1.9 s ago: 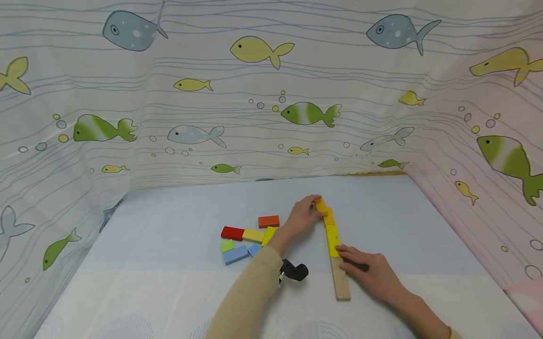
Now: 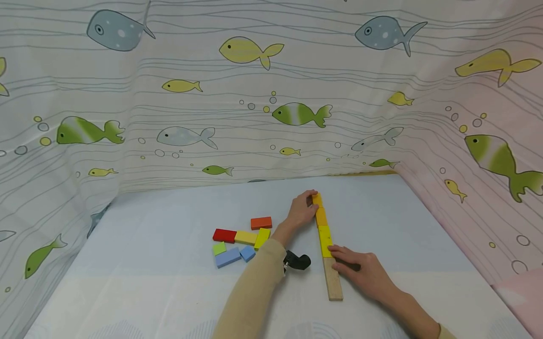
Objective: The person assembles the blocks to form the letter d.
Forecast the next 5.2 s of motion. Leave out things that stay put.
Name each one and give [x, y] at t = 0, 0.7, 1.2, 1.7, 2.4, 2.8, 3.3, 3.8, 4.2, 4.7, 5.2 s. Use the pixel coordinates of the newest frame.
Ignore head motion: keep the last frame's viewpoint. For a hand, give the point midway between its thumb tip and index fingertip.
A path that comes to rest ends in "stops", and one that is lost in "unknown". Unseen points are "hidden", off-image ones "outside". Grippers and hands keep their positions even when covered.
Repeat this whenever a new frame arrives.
left hand: [313, 199] [314, 199] [313, 199] [307, 210] [293, 238] [276, 247] [257, 251] [234, 247] [228, 251] [229, 255] [229, 256]

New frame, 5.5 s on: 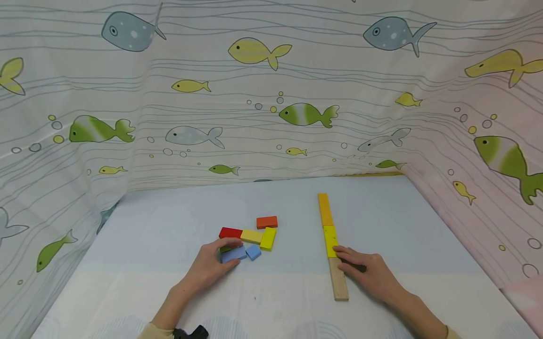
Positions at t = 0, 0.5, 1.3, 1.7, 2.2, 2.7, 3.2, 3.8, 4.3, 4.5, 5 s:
long blue block: [234, 254] [234, 253] [240, 253] [247, 254] [262, 257] [284, 250] [296, 245] [302, 239] [306, 234] [306, 232] [309, 229]
left hand: [235, 254] [235, 252] [242, 252] [249, 254] [265, 256] [286, 249] [298, 243] [303, 237] [307, 232] [308, 230] [310, 227]

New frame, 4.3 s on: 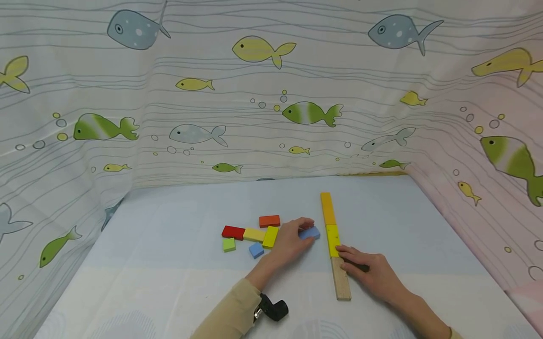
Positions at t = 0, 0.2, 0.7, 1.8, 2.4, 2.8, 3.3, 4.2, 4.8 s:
left hand: [310, 231] [310, 229] [313, 226] [315, 222] [308, 224] [303, 226] [289, 236] [233, 228] [230, 231]

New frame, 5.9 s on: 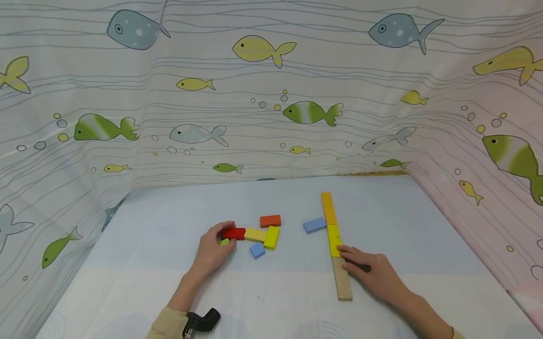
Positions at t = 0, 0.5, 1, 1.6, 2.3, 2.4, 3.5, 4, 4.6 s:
dark red block: [233, 234] [233, 233] [232, 232] [232, 231] [239, 229] [240, 230] [265, 234] [286, 237] [299, 240]
left hand: [229, 233] [228, 232] [227, 232] [226, 230] [233, 229] [234, 230] [260, 233] [280, 237] [295, 239]

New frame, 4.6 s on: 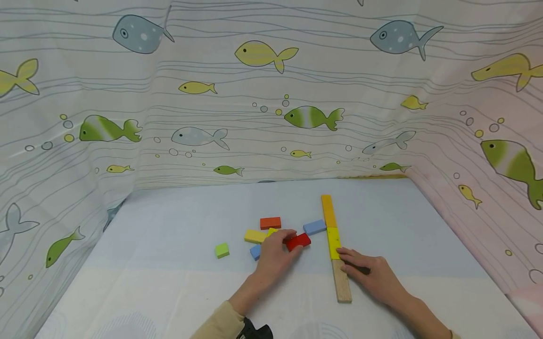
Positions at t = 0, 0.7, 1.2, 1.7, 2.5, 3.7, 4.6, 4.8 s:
left hand: [295, 240] [291, 238] [290, 238] [291, 237] [292, 238] [268, 236] [242, 231] [242, 233]

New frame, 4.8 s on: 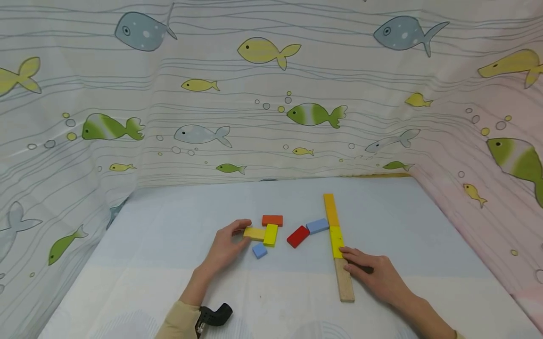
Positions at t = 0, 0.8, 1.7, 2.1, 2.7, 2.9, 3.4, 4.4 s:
pale yellow block: [255, 234] [254, 234] [252, 232] [252, 231] [252, 231] [253, 231] [257, 234] [272, 244]
left hand: [244, 232] [246, 232] [245, 233] [244, 232] [244, 232] [245, 232] [250, 235] [264, 244]

